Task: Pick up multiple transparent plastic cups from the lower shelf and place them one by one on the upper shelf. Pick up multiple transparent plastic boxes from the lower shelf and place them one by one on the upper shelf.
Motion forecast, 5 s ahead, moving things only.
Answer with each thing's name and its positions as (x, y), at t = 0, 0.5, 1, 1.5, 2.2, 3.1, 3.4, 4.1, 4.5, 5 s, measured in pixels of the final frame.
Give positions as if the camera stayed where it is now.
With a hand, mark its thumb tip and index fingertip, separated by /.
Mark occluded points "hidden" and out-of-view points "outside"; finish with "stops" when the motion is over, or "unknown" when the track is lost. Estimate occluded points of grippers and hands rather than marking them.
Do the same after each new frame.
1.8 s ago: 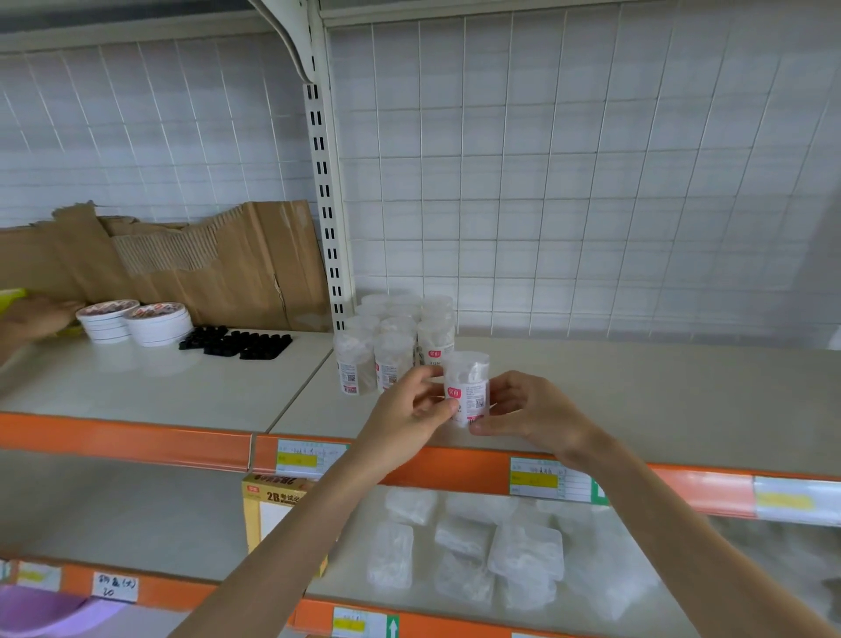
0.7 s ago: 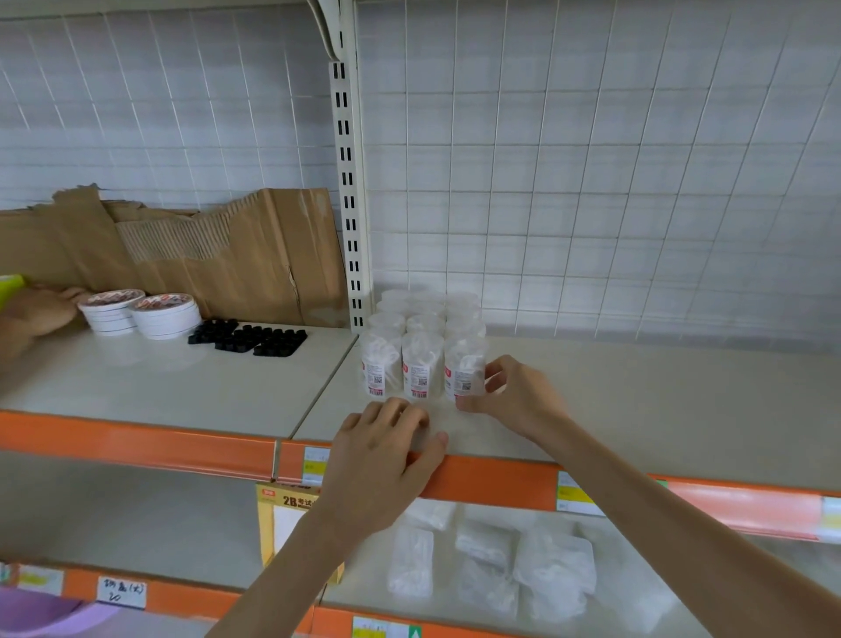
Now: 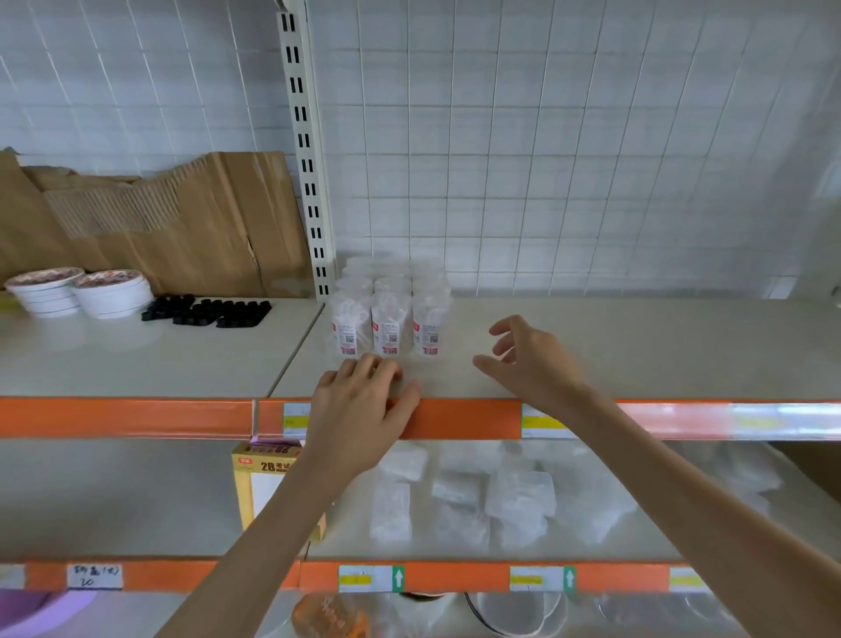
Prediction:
small transparent plastic box: (520, 493) (520, 493) (520, 493) (520, 493) (530, 488) (547, 537) (571, 536) (602, 371) (567, 311) (548, 297)
small transparent plastic box: hidden (616, 512) (616, 512) (616, 512) (615, 508) (665, 550) (716, 561) (768, 394) (648, 315) (623, 308)
left hand: (409, 382)/(389, 390) (448, 423)/(408, 399) (573, 601)/(548, 561) (548, 517)/(530, 465) (533, 516)/(520, 468) (557, 569)/(546, 510) (581, 572)/(567, 502) (631, 410)/(596, 341) (580, 333)/(554, 286) (562, 315)/(537, 278)
right hand: (474, 355)/(492, 332) (656, 415)/(650, 399) (678, 547)/(663, 528) (655, 534)/(599, 477) (607, 520)/(587, 472) (651, 570)/(634, 506) (689, 570)/(667, 497) (724, 411)/(703, 348) (630, 339)/(623, 298) (605, 326)/(593, 305)

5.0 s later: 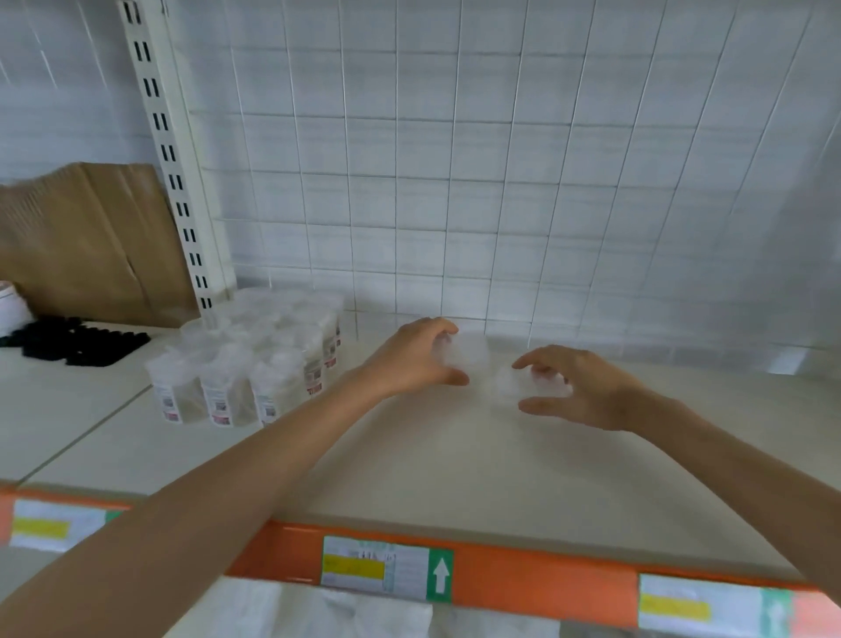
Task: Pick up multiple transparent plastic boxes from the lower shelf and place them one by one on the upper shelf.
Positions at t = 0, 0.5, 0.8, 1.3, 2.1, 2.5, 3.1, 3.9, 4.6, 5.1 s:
small transparent plastic box: (463, 354) (459, 340) (467, 337) (468, 326) (464, 350) (458, 349) (415, 342) (394, 335) stops
small transparent plastic box: (532, 385) (530, 390) (530, 390) (530, 390) (530, 390) (530, 390) (514, 368) (514, 366) (493, 345) (483, 340)
left hand: (470, 381)/(454, 328) (466, 371)/(455, 318) (472, 370)/(455, 311) (434, 309)/(444, 327) (463, 327)/(431, 314) (481, 380)/(447, 331) (414, 359)/(422, 336) (419, 365)/(401, 328) (462, 326)/(460, 337) (461, 346)/(445, 329)
right hand: (516, 403)/(514, 371) (477, 329)/(480, 357) (487, 334)/(484, 334) (491, 345)/(486, 316) (476, 348)/(477, 323) (469, 359)/(472, 342) (481, 388)/(480, 343) (493, 394)/(494, 344) (473, 382)/(475, 332) (498, 330)/(491, 336)

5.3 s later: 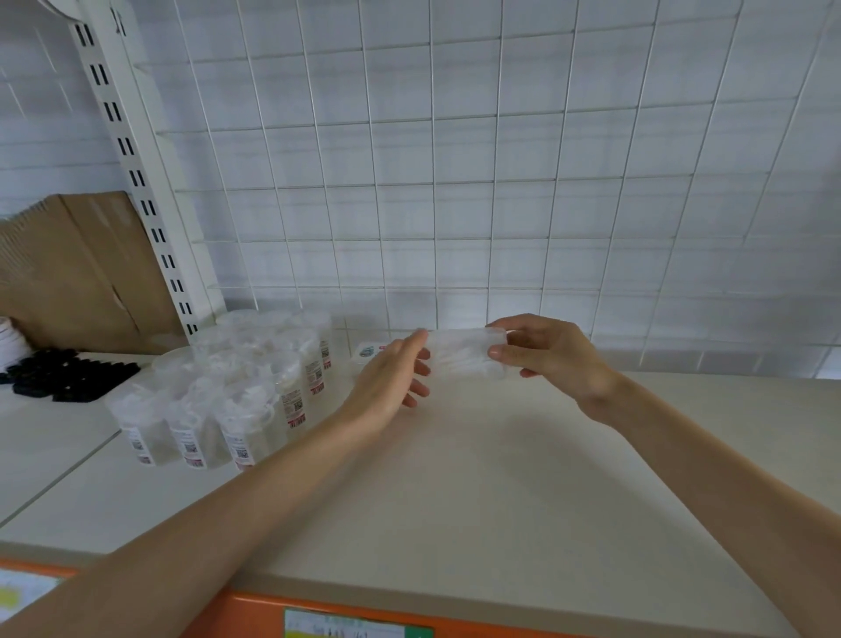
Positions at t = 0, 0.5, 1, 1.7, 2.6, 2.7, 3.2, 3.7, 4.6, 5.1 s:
small transparent plastic box: (465, 353) (464, 345) (475, 364) (476, 366) (465, 368) (456, 364) (443, 360) stops
left hand: (423, 328)/(433, 358) (437, 351)/(433, 337) (438, 349)/(452, 330) (434, 350)/(452, 355) (414, 384)/(399, 350) (414, 384)/(400, 348) (414, 384)/(400, 344) (414, 386)/(400, 347) (446, 436)/(419, 355) outside
right hand: (489, 353)/(487, 333) (497, 365)/(479, 332) (489, 352)/(477, 338) (473, 396)/(468, 339) (462, 406)/(459, 356) (455, 397)/(451, 353) (474, 381)/(452, 357) (467, 393)/(447, 360) (496, 399)/(508, 352) outside

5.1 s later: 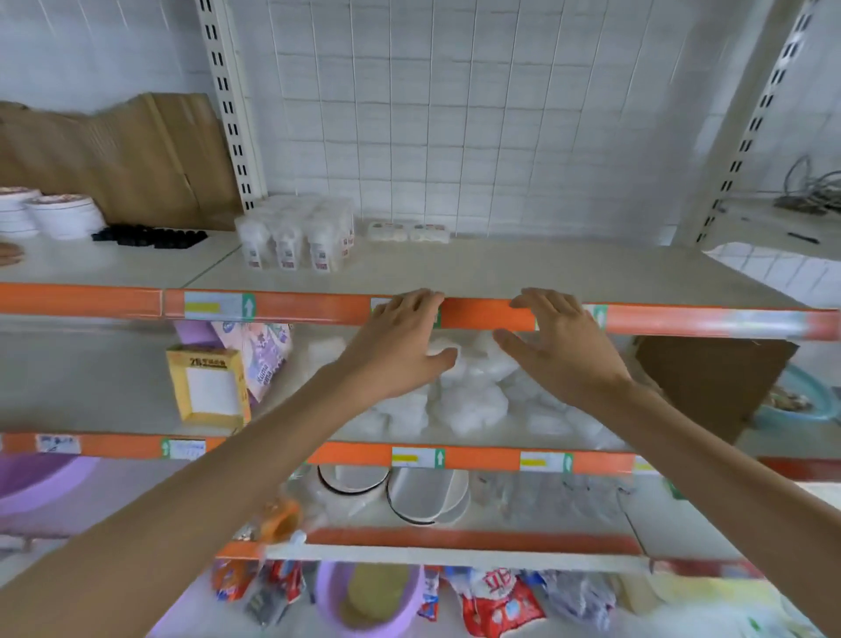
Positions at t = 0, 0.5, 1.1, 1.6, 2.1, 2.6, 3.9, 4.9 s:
small transparent plastic box: (405, 409) (405, 409) (405, 409) (408, 413) (404, 415) (401, 379) (443, 264) (444, 271)
small transparent plastic box: (472, 401) (472, 401) (472, 401) (466, 413) (475, 419) (496, 395) (482, 227) (464, 222)
left hand: (455, 347)/(443, 291) (425, 455)/(415, 403) (414, 419)/(407, 385) (416, 427)/(405, 392) (411, 434)/(400, 392) (408, 406)/(397, 356) (477, 232)/(454, 222) (449, 206)/(450, 201)
right hand: (499, 331)/(513, 305) (486, 433)/(486, 399) (469, 418)/(464, 390) (472, 428)/(468, 396) (474, 437)/(469, 396) (483, 416)/(478, 364) (474, 232)/(479, 205) (479, 213)/(475, 216)

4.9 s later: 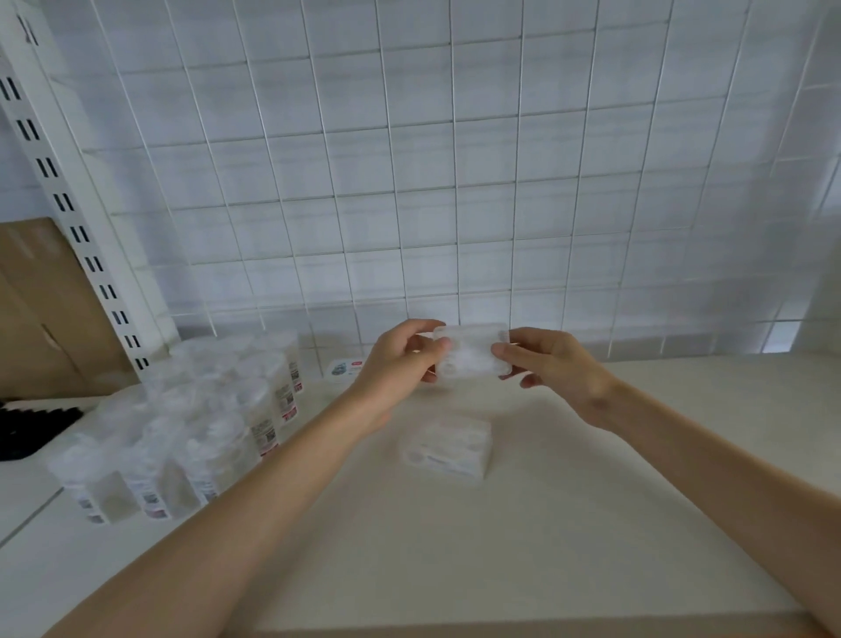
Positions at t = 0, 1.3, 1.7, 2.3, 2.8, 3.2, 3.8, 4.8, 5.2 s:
small transparent plastic box: (448, 445) (448, 445) (448, 445) (448, 445) (448, 445) (448, 445) (448, 445) (448, 447) (466, 408)
small transparent plastic box: (470, 351) (486, 346) (476, 354) (502, 370) (487, 368) (483, 367) (483, 367) (492, 369) (492, 369)
left hand: (444, 339)/(445, 327) (459, 345)/(452, 329) (448, 345)/(460, 342) (429, 373)/(438, 362) (431, 377)/(438, 359) (433, 379)/(438, 359) (440, 378)/(439, 362) (474, 456)/(465, 411) (473, 437)/(454, 391)
right hand: (494, 348)/(488, 349) (486, 354)/(491, 322) (480, 385)/(484, 322) (499, 393)/(510, 351) (489, 385)/(486, 350) (483, 390)/(484, 344) (482, 395)/(480, 348) (490, 357)/(493, 342) (489, 339)/(491, 360)

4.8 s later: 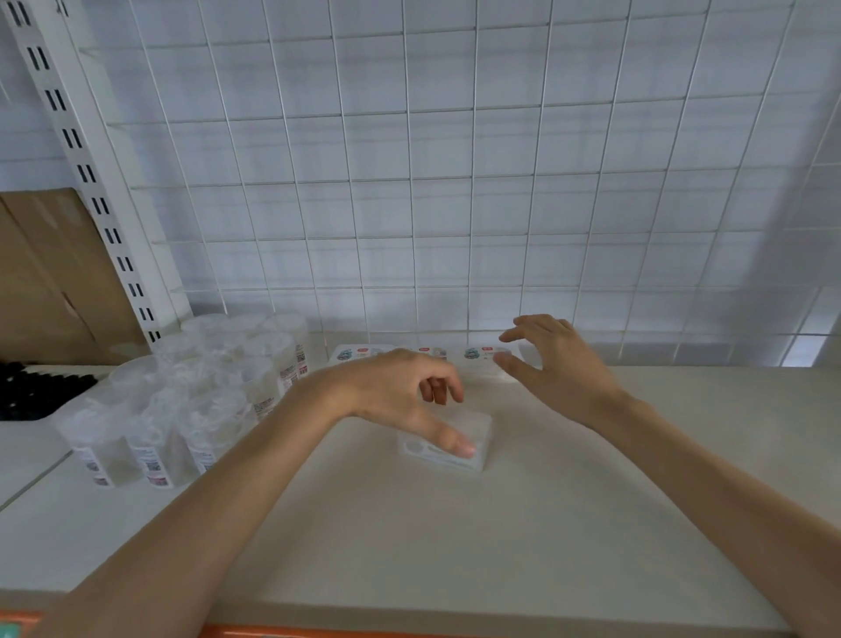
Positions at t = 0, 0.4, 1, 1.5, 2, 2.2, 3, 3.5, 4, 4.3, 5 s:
small transparent plastic box: (447, 438) (468, 401) (464, 337) (463, 353) (467, 386) (476, 352) (487, 349) (564, 360) (558, 362) (557, 362) (566, 362)
left hand: (471, 449)/(466, 404) (473, 430)/(457, 383) (421, 298)/(424, 335) (441, 335)/(431, 334) (454, 331)/(463, 356) (460, 335)/(467, 357) (447, 326)/(456, 337) (500, 393)/(489, 347) (498, 396)/(487, 353) (497, 397)/(486, 355) (474, 417)/(445, 373)
right hand: (496, 352)/(500, 338) (496, 333)/(497, 355) (499, 340)/(498, 319) (507, 358)/(498, 342) (474, 364)/(473, 346) (494, 348)/(487, 332) (489, 375)/(493, 328) (569, 380)/(567, 345) (564, 380)/(564, 351) (561, 380)/(564, 349) (469, 392)/(465, 350)

